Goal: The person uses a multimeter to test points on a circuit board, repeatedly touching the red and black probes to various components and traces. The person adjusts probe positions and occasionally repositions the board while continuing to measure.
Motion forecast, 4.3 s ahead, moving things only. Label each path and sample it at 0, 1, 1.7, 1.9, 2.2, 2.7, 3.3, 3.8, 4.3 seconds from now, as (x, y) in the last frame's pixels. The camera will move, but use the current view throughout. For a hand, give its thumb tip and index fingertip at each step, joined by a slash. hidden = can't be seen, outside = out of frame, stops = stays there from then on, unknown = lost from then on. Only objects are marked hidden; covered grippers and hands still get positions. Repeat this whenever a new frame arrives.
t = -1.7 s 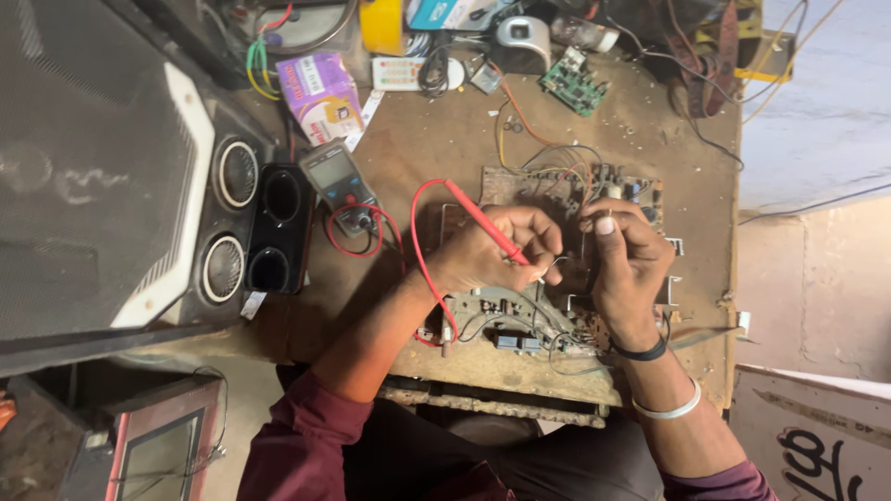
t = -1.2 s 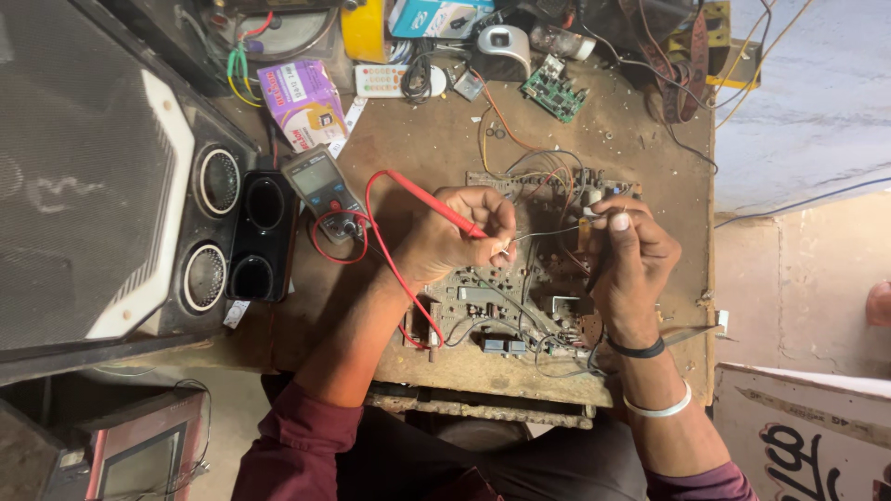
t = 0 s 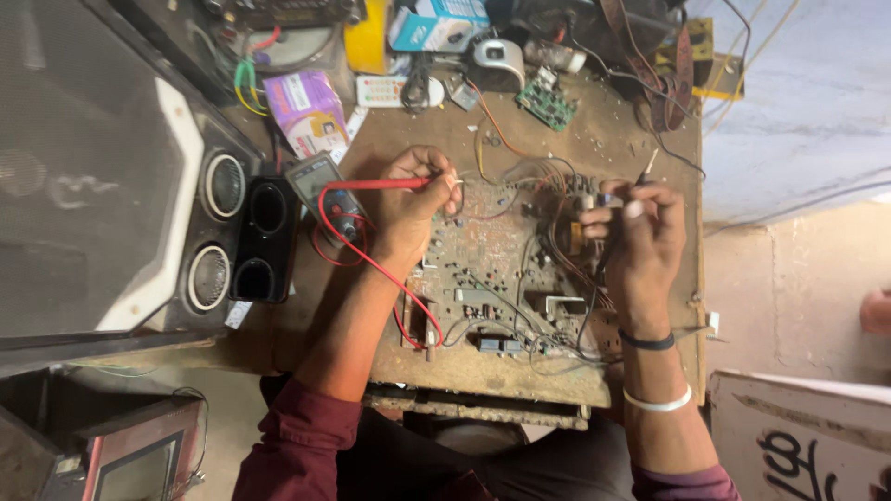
black multimeter probe: (638, 189) (552, 250) (543, 262) (544, 258) (550, 257) (547, 256) (544, 258) (549, 267) (546, 272)
right hand: (630, 203)/(637, 183) (541, 262)/(542, 241) (535, 273)/(527, 254) (537, 269)/(530, 249) (542, 267)/(532, 248) (540, 266)/(530, 249) (534, 268)/(529, 250) (542, 275)/(528, 259) (540, 281)/(525, 265)

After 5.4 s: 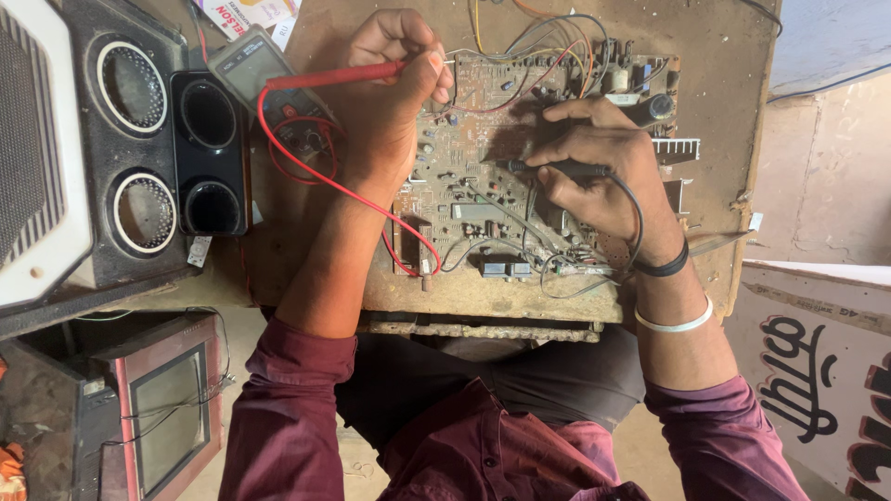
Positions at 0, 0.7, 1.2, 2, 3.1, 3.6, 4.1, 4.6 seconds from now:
red multimeter probe: (354, 74) (352, 74) (354, 73) (360, 70) (410, 81) (415, 82) (418, 84) (423, 87)
black multimeter probe: (560, 167) (564, 165) (558, 167) (563, 157) (624, 93) (604, 83) (592, 176) (588, 173)
left hand: (439, 57)/(424, 41) (438, 57)/(422, 40) (439, 55)/(423, 40) (448, 50)/(432, 31) (443, 39)/(478, 44) (453, 45)/(486, 57) (457, 43)/(488, 59) (465, 51)/(484, 63)
right hand: (547, 177)/(535, 160) (553, 174)/(539, 154) (548, 173)/(533, 158) (543, 166)/(539, 141) (617, 187)/(629, 114) (593, 164)/(607, 103) (556, 152)/(562, 148) (552, 157)/(561, 153)

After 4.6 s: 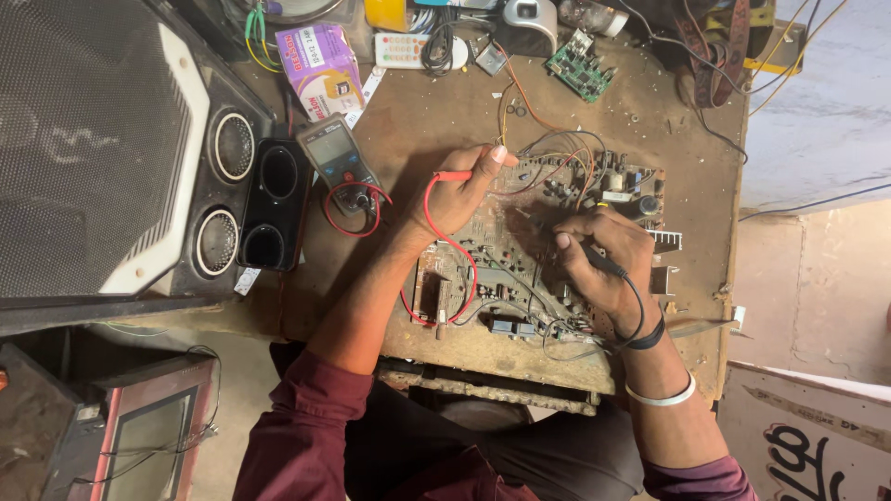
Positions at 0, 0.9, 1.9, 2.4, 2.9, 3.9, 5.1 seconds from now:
black multimeter probe: (588, 252) (613, 215) (652, 223) (634, 213) (589, 233) (585, 227) (619, 204)
left hand: (498, 154)/(509, 163) (498, 163)/(497, 191) stops
right hand: (560, 237)/(567, 235) (591, 226)/(594, 192) (620, 264)/(636, 217) (607, 247)/(623, 205) (567, 229)/(572, 187) (564, 225)/(564, 186) (600, 212)/(631, 152)

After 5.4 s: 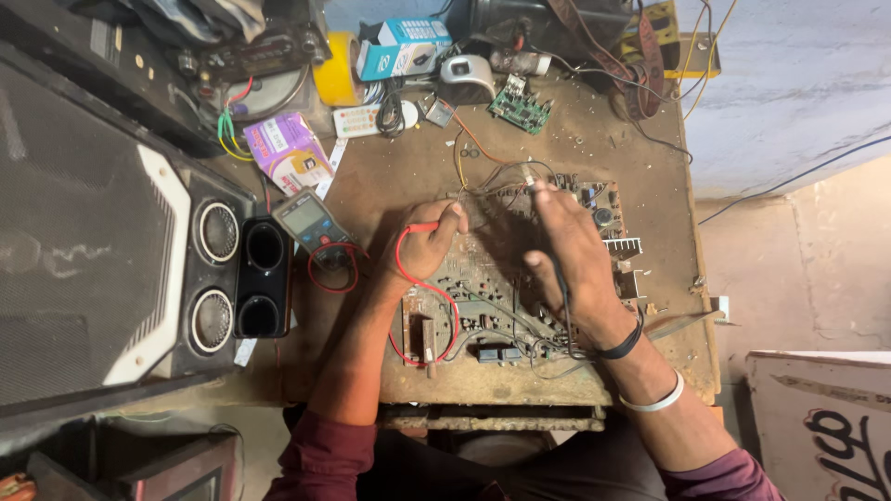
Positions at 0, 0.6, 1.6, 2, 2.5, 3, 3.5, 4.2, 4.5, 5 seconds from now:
black multimeter probe: (546, 237) (525, 249) (532, 261) (529, 256) (530, 254) (531, 251) (538, 245) (560, 239) stops
right hand: (526, 248)/(542, 190) (506, 258)/(509, 200) (503, 265)/(507, 203) (504, 261)/(508, 200) (508, 263)/(511, 201) (509, 261)/(515, 201) (522, 258)/(529, 202) (544, 265)/(560, 206) stops

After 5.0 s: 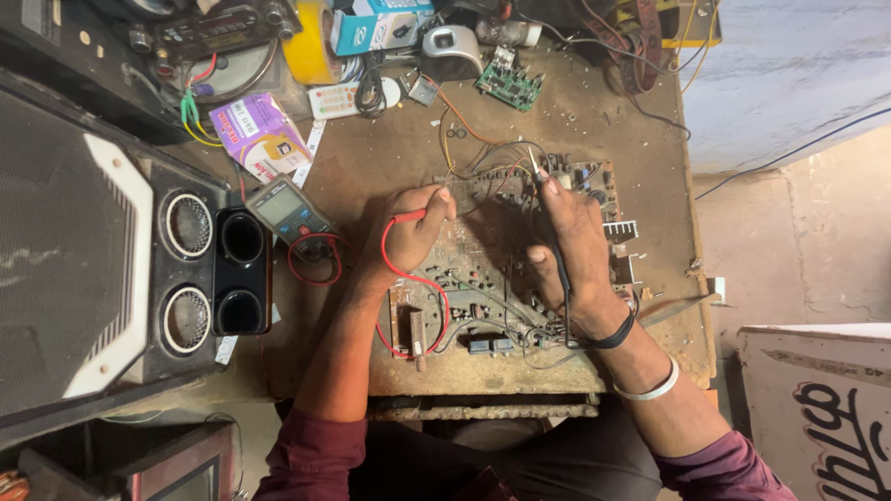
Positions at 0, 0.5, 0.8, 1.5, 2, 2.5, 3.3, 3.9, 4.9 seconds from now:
black multimeter probe: (551, 227) (549, 225) (547, 226) (559, 226) (573, 227) (565, 228) (579, 226) (596, 221) (554, 226)
right hand: (531, 247)/(549, 182) (530, 245)/(546, 182) (530, 244)/(546, 182) (546, 253)/(560, 185) (557, 256)/(580, 191) (548, 255)/(569, 187) (562, 247)/(584, 186) (579, 245)/(604, 185) (541, 245)/(552, 188)

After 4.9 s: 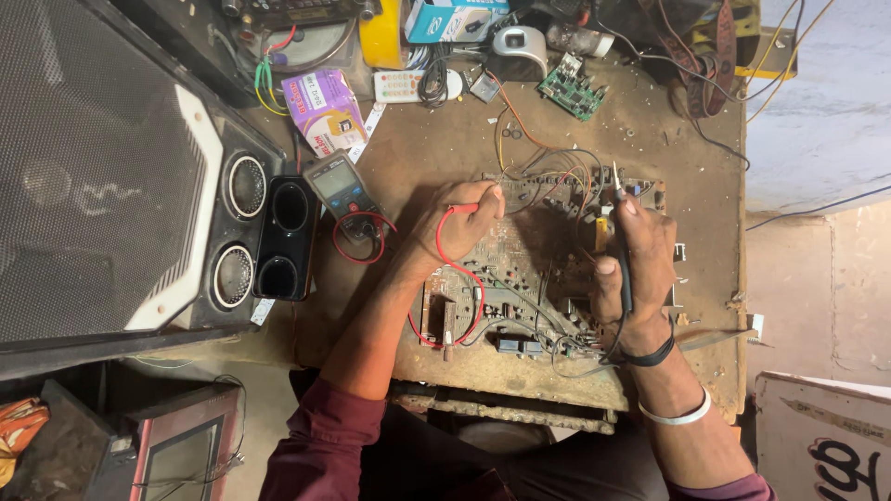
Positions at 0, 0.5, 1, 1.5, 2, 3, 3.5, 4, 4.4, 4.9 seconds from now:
black multimeter probe: (621, 239) (627, 238) (615, 242) (605, 256) (628, 252) (587, 264) stops
right hand: (605, 256)/(625, 201) (610, 254)/(631, 197) (599, 257)/(617, 208) (584, 242)/(592, 207) (607, 233)/(615, 202) (562, 259)/(559, 236) (560, 258)/(556, 236) (558, 258)/(554, 234) stops

